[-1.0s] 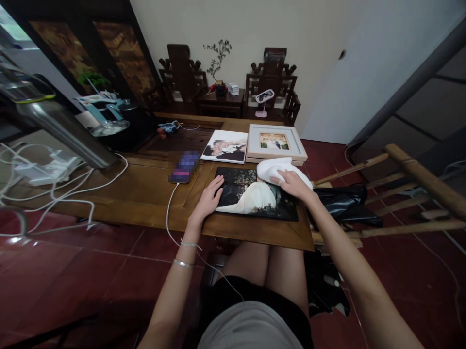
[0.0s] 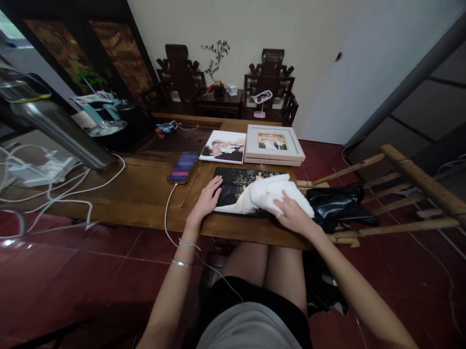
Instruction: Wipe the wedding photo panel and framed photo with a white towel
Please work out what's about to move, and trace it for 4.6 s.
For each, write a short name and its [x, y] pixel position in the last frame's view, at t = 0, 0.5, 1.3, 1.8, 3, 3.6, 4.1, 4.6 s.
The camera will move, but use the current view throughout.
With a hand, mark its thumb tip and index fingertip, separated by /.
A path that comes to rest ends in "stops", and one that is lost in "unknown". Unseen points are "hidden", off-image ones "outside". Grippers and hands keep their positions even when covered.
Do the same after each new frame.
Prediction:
white towel: [280, 195] [270, 180] [260, 173] [257, 198] [250, 208] [254, 180] [259, 193] [233, 169]
right hand: [273, 210]/[270, 212] [257, 191]/[255, 190] [248, 180]/[248, 180] [247, 218]/[241, 214] [240, 232]/[230, 228] [235, 186]/[233, 181] [243, 201]/[242, 202] [219, 169]/[219, 167]

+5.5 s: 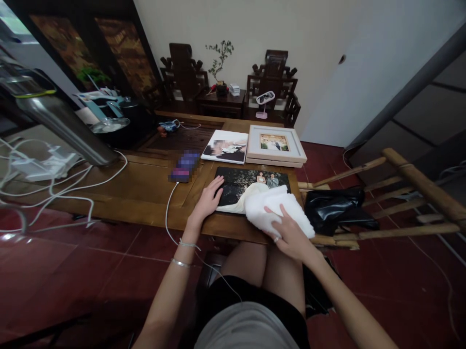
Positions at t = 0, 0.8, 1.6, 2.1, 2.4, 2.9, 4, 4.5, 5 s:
white towel: [278, 211] [282, 191] [271, 175] [269, 210] [266, 196] [265, 175] [257, 176] [254, 205] [255, 174]
right hand: [272, 232]/[267, 234] [271, 203]/[270, 206] [257, 181]/[259, 184] [264, 235]/[254, 233] [257, 213]/[252, 214] [251, 183]/[252, 185] [244, 186]/[244, 187] [251, 227]/[246, 227] [242, 184]/[240, 182]

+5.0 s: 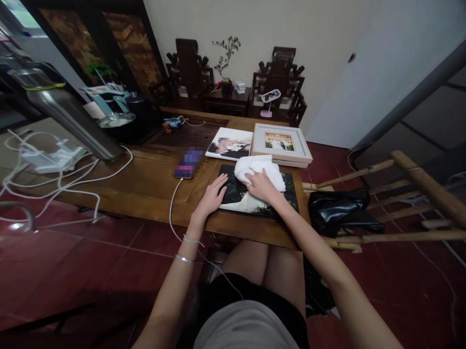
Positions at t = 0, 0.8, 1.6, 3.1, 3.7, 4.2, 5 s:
white towel: [259, 174] [265, 192] [252, 198] [288, 210] [287, 174] [291, 198] [278, 171]
right hand: [246, 183]/[244, 181] [255, 206]/[252, 206] [248, 218]/[248, 221] [281, 228]/[279, 233] [279, 178]/[280, 182] [282, 211]/[283, 215] [265, 175]/[267, 179]

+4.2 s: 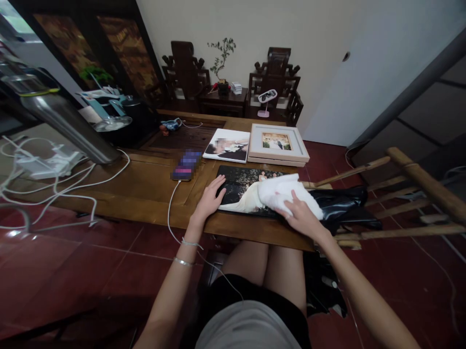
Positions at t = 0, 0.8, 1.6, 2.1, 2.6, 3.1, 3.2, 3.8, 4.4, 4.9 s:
white towel: [289, 197] [276, 171] [263, 178] [252, 202] [255, 179] [247, 181] [245, 176] [287, 194] [262, 201] [311, 196]
dark wedding photo panel with white back: [257, 192] [257, 192] [257, 192] [257, 192] [257, 192] [257, 192] [257, 192] [257, 192] [253, 193] [266, 166]
left hand: [226, 189]/[228, 180] [226, 189]/[229, 179] [226, 189]/[229, 179] [223, 187]/[229, 180] [223, 185]/[228, 176] [220, 183]/[224, 174] [221, 184]/[223, 174] [226, 188]/[222, 174] [188, 177]/[200, 172] [224, 190]/[226, 182]
right hand: [280, 210]/[281, 215] [263, 175]/[264, 179] [249, 185]/[250, 187] [244, 223]/[238, 220] [238, 188]/[238, 188] [234, 189]/[236, 193] [232, 180]/[233, 183] [274, 203]/[271, 205] [243, 217]/[242, 221] [280, 195]/[288, 199]

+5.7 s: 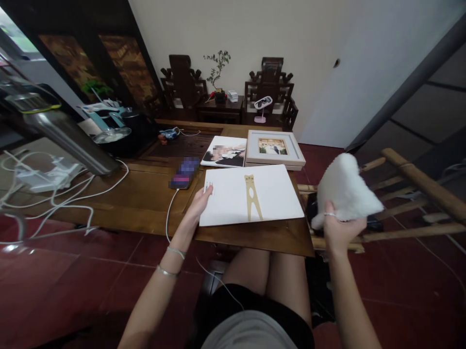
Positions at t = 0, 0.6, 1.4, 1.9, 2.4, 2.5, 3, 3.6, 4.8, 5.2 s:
white towel: [345, 192] [285, 204] [284, 206] [284, 208] [276, 178] [276, 178] [282, 212] [275, 178] [280, 194] [283, 213]
left hand: [215, 185]/[218, 187] [223, 193]/[216, 186] stops
right hand: [323, 202]/[337, 200] [288, 230]/[278, 231] [283, 232]/[273, 230] [282, 233]/[271, 228] [267, 186]/[263, 183] [266, 185]/[262, 182] [275, 230]/[269, 227] [264, 180]/[264, 180] [269, 207]/[264, 206] [277, 228]/[269, 227]

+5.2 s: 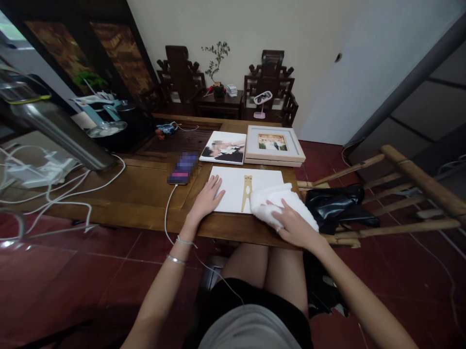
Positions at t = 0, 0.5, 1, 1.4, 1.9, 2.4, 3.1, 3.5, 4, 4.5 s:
white towel: [282, 208] [278, 187] [280, 196] [265, 179] [262, 200] [254, 177] [250, 178] [245, 197] [247, 177] [238, 199]
left hand: [224, 191]/[223, 180] [224, 190]/[223, 179] [220, 187]/[222, 178] [219, 187]/[222, 178] [220, 185]/[223, 176] [220, 185]/[223, 176] [220, 185]/[223, 176] [220, 185]/[223, 176] [220, 184]/[222, 175] [213, 176]/[218, 171]
right hand: [276, 223]/[269, 223] [267, 197]/[263, 196] [270, 208]/[269, 209] [251, 182]/[248, 182] [257, 214]/[250, 214] [245, 190]/[237, 185] [239, 188]/[231, 182] [231, 216]/[228, 211] [233, 187]/[229, 181] [230, 218]/[226, 215]

